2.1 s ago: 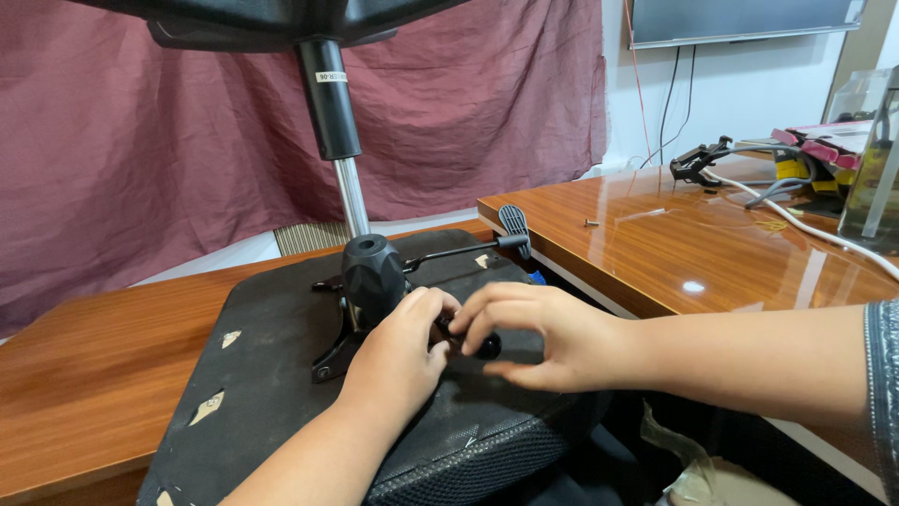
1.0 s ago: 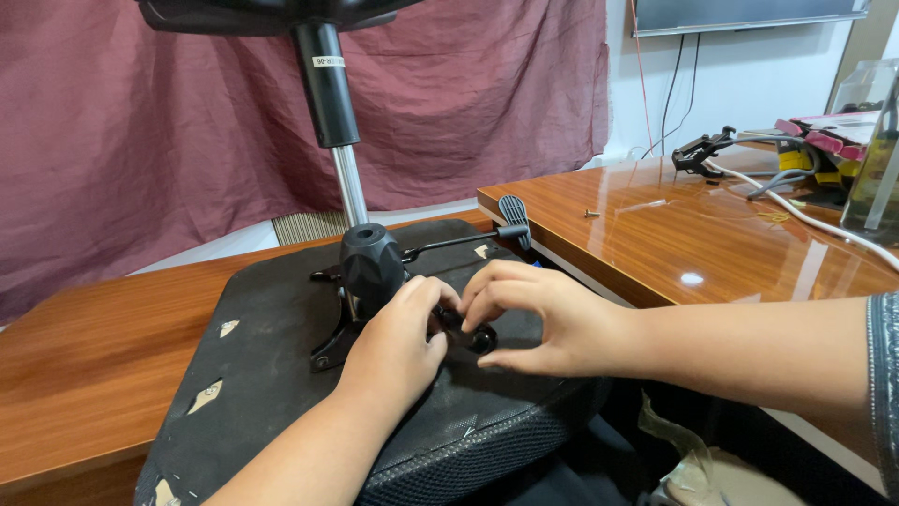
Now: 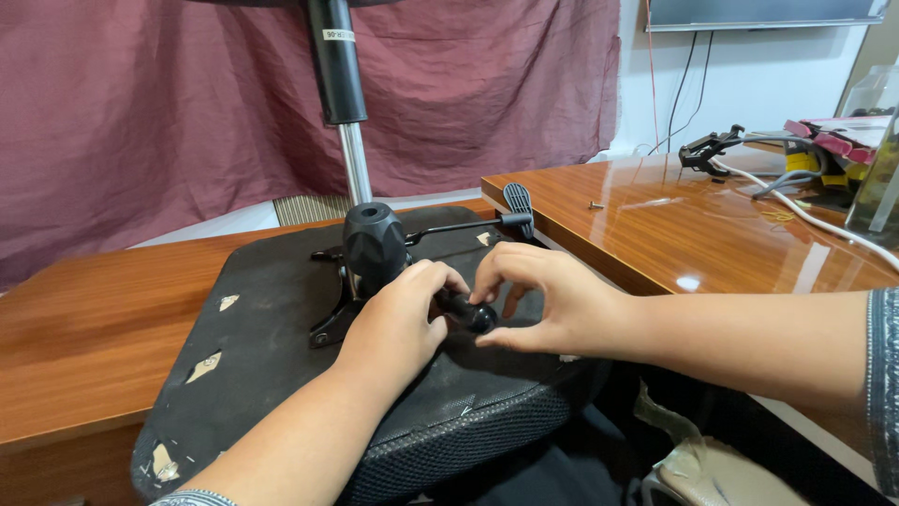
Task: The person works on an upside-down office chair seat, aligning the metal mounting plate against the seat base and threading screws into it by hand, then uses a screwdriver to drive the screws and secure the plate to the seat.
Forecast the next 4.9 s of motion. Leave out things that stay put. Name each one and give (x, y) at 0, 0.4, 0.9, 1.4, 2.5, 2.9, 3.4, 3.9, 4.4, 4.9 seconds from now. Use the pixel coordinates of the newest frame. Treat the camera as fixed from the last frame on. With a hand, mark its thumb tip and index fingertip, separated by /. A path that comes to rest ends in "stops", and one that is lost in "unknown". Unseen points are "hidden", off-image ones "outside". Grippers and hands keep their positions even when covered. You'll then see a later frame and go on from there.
left hand: (444, 320)/(459, 290) (442, 323)/(457, 292) (441, 324)/(458, 291) (441, 321)/(456, 293) (450, 324)/(463, 290) (445, 316)/(464, 290) (446, 326)/(472, 289) (446, 325)/(465, 286) (459, 331)/(473, 292) (452, 326)/(463, 294)
right hand: (489, 342)/(476, 304) (488, 344)/(474, 304) (486, 349)/(472, 302) (484, 350)/(470, 310) (489, 293)/(463, 319) (491, 287)/(474, 315) (492, 296)/(473, 324) (479, 291)/(478, 322) (487, 279)/(478, 317) (482, 293)/(479, 322)

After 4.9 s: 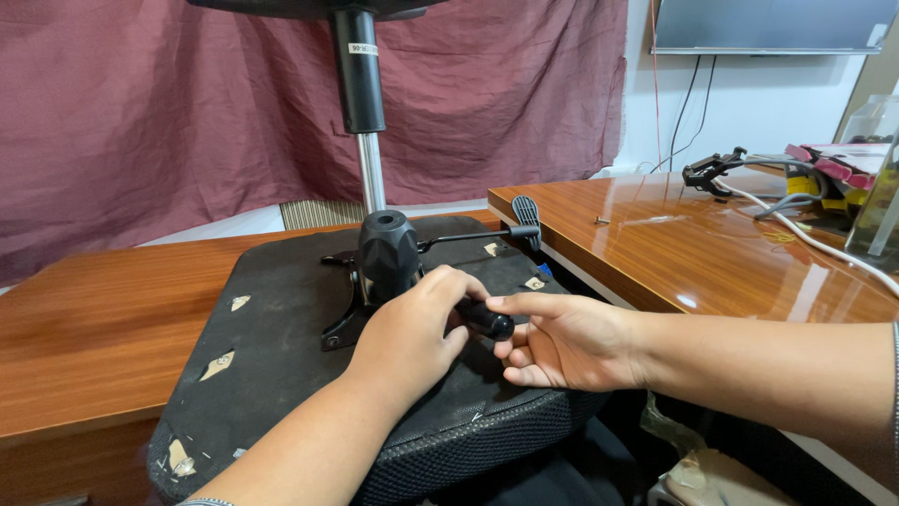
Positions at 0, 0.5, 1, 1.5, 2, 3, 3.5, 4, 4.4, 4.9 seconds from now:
black-handled screwdriver: (482, 318) (486, 317) (480, 325) (483, 325) (486, 328) (483, 328) (490, 343) (495, 346) (510, 349) (488, 342)
left hand: (466, 333)/(478, 302) (469, 330)/(488, 295) (461, 337)/(476, 304) (464, 336)/(478, 305) (469, 338)/(481, 307) (463, 337)/(469, 308) (467, 351)/(483, 322) (464, 362)/(484, 325) (531, 386)/(549, 349) outside
right hand: (496, 302)/(492, 330) (496, 301)/(503, 329) (499, 307)/(482, 337) (501, 304)/(484, 339) (499, 303)/(480, 336) (496, 295)/(487, 333) (493, 318)/(476, 348) (498, 322)/(475, 355) (504, 323)/(473, 355) (504, 326)/(482, 349)

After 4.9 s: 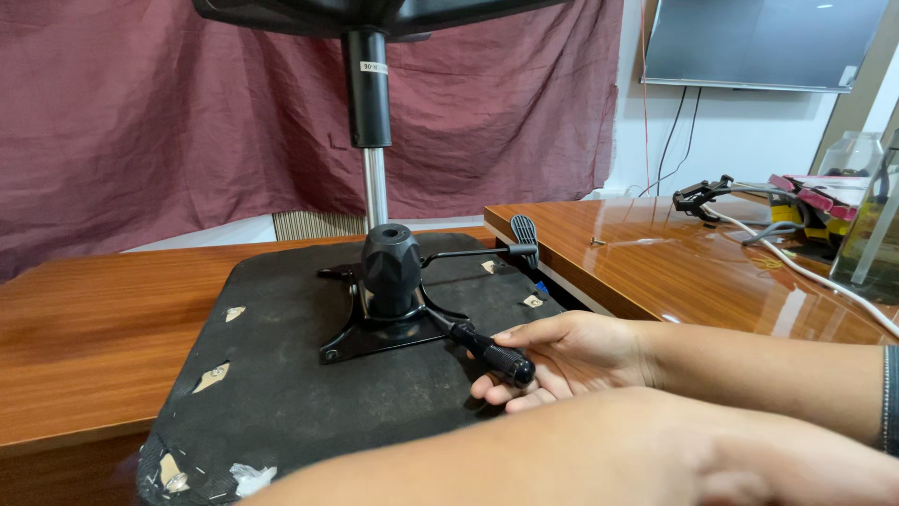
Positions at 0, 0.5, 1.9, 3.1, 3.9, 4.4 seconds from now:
left hand: outside outside/(568, 468) (442, 338)/(488, 312) (455, 357)/(476, 333) (458, 348)/(473, 333) (462, 345)/(488, 310)
right hand: (502, 336)/(480, 358) (506, 346)/(486, 378) (517, 339)/(485, 360) (480, 321)/(468, 366) (499, 323)/(469, 367) (488, 316)/(480, 359)

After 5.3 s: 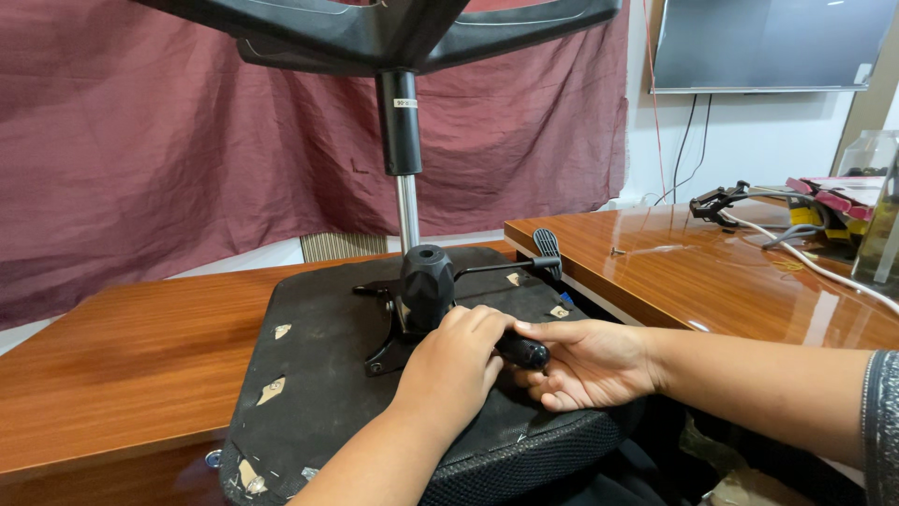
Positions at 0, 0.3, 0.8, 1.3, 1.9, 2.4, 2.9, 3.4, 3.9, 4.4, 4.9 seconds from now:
black-handled screwdriver: (518, 347) (520, 349) (511, 352) (504, 348) (513, 349) (510, 356) (513, 333) (525, 324) (519, 284) (523, 293) (522, 295)
left hand: (498, 360)/(512, 326) (498, 363)/(514, 328) (489, 361)/(508, 331) (484, 363)/(502, 333) (492, 361)/(510, 323) (484, 352)/(505, 332) (491, 349)/(508, 317) (503, 340)/(503, 305) (496, 309)/(504, 273) (508, 321)/(511, 284) (507, 323)/(510, 278)
right hand: (520, 321)/(514, 364) (519, 324)/(516, 365) (516, 353)/(502, 355) (510, 359)/(497, 352) (529, 328)/(500, 351) (518, 330)/(503, 364) (517, 341)/(509, 324) (514, 350)/(520, 314) (531, 302)/(526, 264) (528, 315)/(530, 293) (531, 323)/(518, 271)

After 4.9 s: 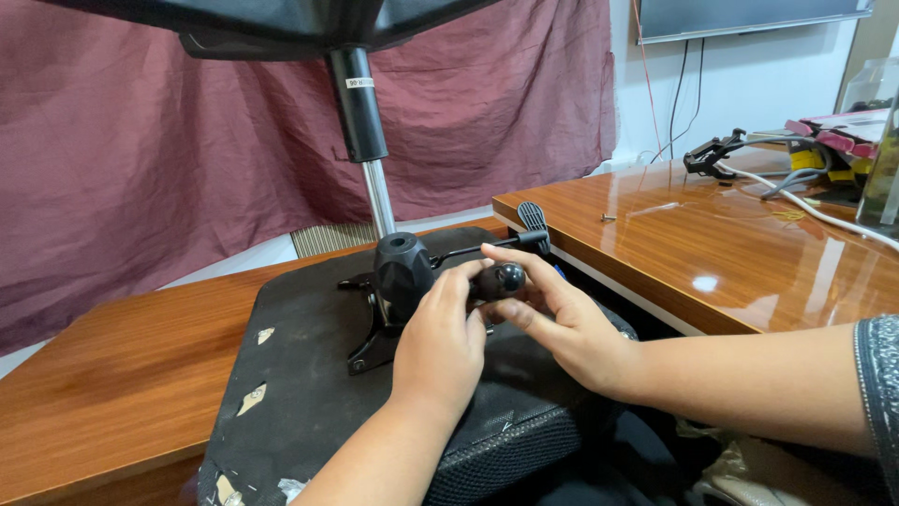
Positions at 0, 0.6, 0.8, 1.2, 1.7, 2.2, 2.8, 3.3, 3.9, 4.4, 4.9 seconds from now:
black-handled screwdriver: (494, 281) (483, 282) (485, 292) (484, 288) (485, 287) (482, 300) (486, 300) (497, 302) (508, 288) (477, 259) (485, 265)
left hand: (482, 311)/(480, 265) (473, 309)/(473, 258) (476, 314)/(474, 274) (466, 311)/(466, 274) (471, 316)/(467, 253) (484, 321)/(475, 270) (479, 319)/(471, 288) (483, 321)/(485, 288) (488, 311)/(491, 274) (480, 280)/(465, 265) (470, 289)/(471, 256)
right hand: (505, 310)/(488, 256) (512, 300)/(478, 257) (500, 316)/(484, 266) (507, 314)/(488, 262) (510, 300)/(495, 264) (500, 322)/(505, 285) (516, 333)/(495, 288) (511, 337)/(499, 286) (525, 309)/(523, 269) (495, 273)/(478, 216) (504, 284)/(483, 243)

